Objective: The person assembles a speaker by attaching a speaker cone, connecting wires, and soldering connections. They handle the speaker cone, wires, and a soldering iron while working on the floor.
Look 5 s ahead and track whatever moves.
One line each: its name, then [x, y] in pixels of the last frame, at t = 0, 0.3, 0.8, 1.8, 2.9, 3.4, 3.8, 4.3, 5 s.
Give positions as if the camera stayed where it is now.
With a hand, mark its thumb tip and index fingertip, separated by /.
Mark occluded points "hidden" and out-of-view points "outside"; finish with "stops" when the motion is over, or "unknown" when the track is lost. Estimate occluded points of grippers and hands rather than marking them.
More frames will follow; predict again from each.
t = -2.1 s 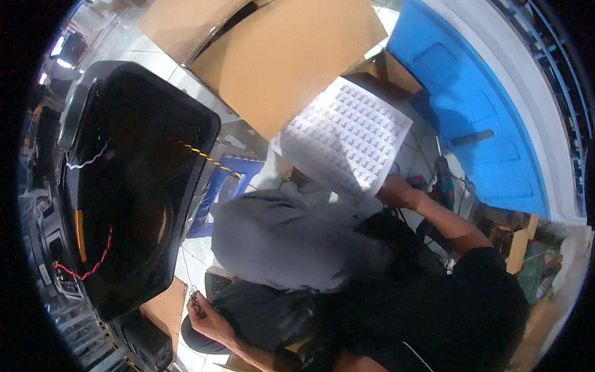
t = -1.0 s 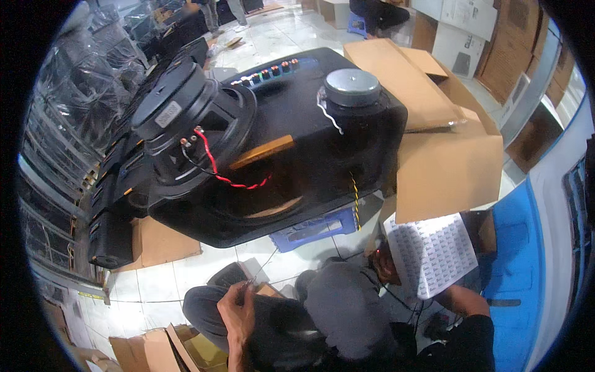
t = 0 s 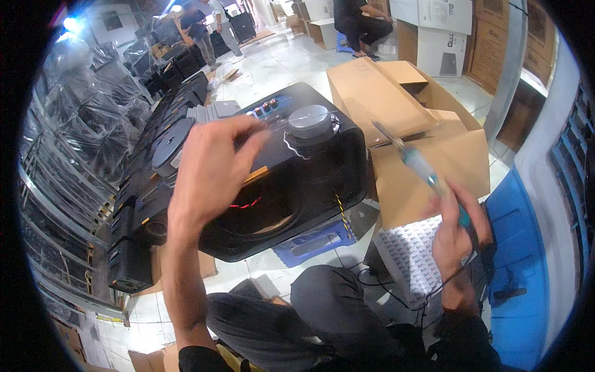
teal and grey soldering iron: [425, 171] [400, 146] [395, 146] [395, 144] [399, 143] stops
bundle of silver solder wire: [265, 126] [270, 105] [290, 102] [299, 99] [301, 103] [308, 102] [312, 102] [286, 95] [281, 103]
left hand: [260, 137]/[256, 131] [270, 111]/[260, 106] [279, 107]/[270, 99] [285, 110]/[275, 102] [289, 110]/[278, 103] [293, 113]/[283, 105] [293, 112]/[283, 105] [275, 104]/[263, 99] [269, 115]/[259, 110]
right hand: [445, 200]/[447, 183] [419, 154]/[413, 145] [415, 151]/[408, 145] [417, 145]/[409, 150] [422, 139]/[408, 142] stops

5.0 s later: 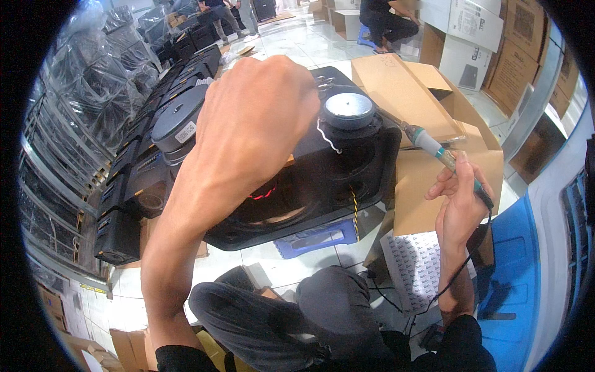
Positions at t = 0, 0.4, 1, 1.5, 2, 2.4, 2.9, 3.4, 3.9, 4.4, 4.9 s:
teal and grey soldering iron: [439, 152] [454, 136] [383, 143] [377, 161] [376, 172] [376, 172] [376, 172] [375, 172] [392, 165] [349, 86] [308, 84]
bundle of silver solder wire: [324, 84] [287, 106] [277, 164] [283, 164] [294, 160] [296, 159] [298, 160] [301, 158] [268, 160] [147, 173] [160, 177]
left hand: [309, 95]/[294, 87] [283, 123]/[276, 118] [276, 173]/[270, 166] [278, 180]/[272, 170] [292, 177]/[285, 174] [294, 177]/[287, 170] [295, 177]/[287, 175] [298, 176]/[291, 172] [267, 179]/[255, 166] [152, 177]/[152, 174] [165, 181]/[164, 178]
right hand: [463, 156]/[448, 157] [483, 142]/[465, 139] [408, 145]/[400, 140] [391, 171]/[391, 161] [386, 189]/[388, 176] [384, 191]/[386, 177] [392, 186]/[390, 172] [391, 185]/[391, 171] [410, 186]/[408, 171] [390, 54]/[369, 72] [323, 39]/[320, 64]

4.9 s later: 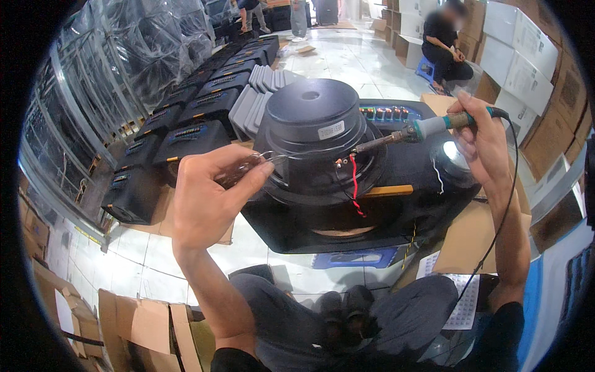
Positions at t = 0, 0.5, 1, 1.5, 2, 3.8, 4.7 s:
teal and grey soldering iron: [435, 125] [435, 122] [434, 120] [430, 117] [418, 109] [430, 115] [433, 114]
bundle of silver solder wire: [256, 162] [266, 165] [266, 165] [266, 166] [269, 166] [280, 172] [269, 160]
left hand: [263, 169]/[258, 164] [277, 170]/[272, 167] [277, 170]/[273, 165] [275, 172]/[271, 163] [278, 175]/[274, 165] [290, 179]/[284, 166] [276, 169]/[273, 161]
right hand: [462, 93]/[449, 111] [458, 88]/[449, 109] [460, 87]/[448, 108] [454, 91]/[442, 106] [433, 80]/[425, 93] [452, 82]/[441, 101] [457, 83]/[447, 100]

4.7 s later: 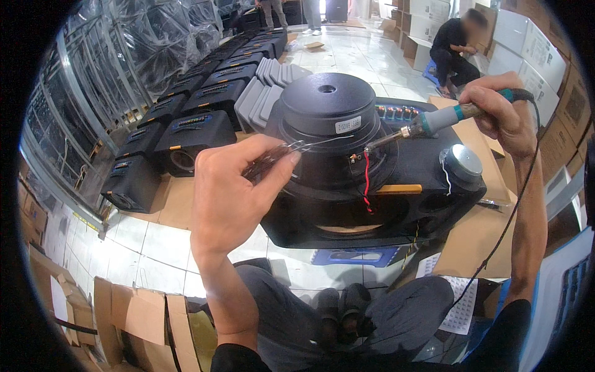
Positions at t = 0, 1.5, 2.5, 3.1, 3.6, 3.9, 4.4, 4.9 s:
teal and grey soldering iron: [446, 116] [459, 104] [496, 201] [494, 201] [494, 203] [494, 203] [477, 181] [449, 125]
bundle of silver solder wire: [281, 152] [257, 137] [338, 159] [337, 164] [337, 162] [339, 163] [273, 149] [267, 171]
left hand: [288, 160]/[284, 152] [268, 146]/[263, 138] [349, 164]/[333, 161] [347, 160]/[336, 161] [344, 160]/[336, 171] [342, 159]/[337, 168] [280, 160]/[280, 160] [270, 179]/[272, 172]
right hand: [472, 88]/[460, 104] [488, 82]/[468, 92] [527, 220]/[507, 206] [523, 222]/[507, 202] [525, 223]/[506, 207] [525, 223]/[506, 207] [521, 175]/[493, 171] [487, 90]/[464, 110]

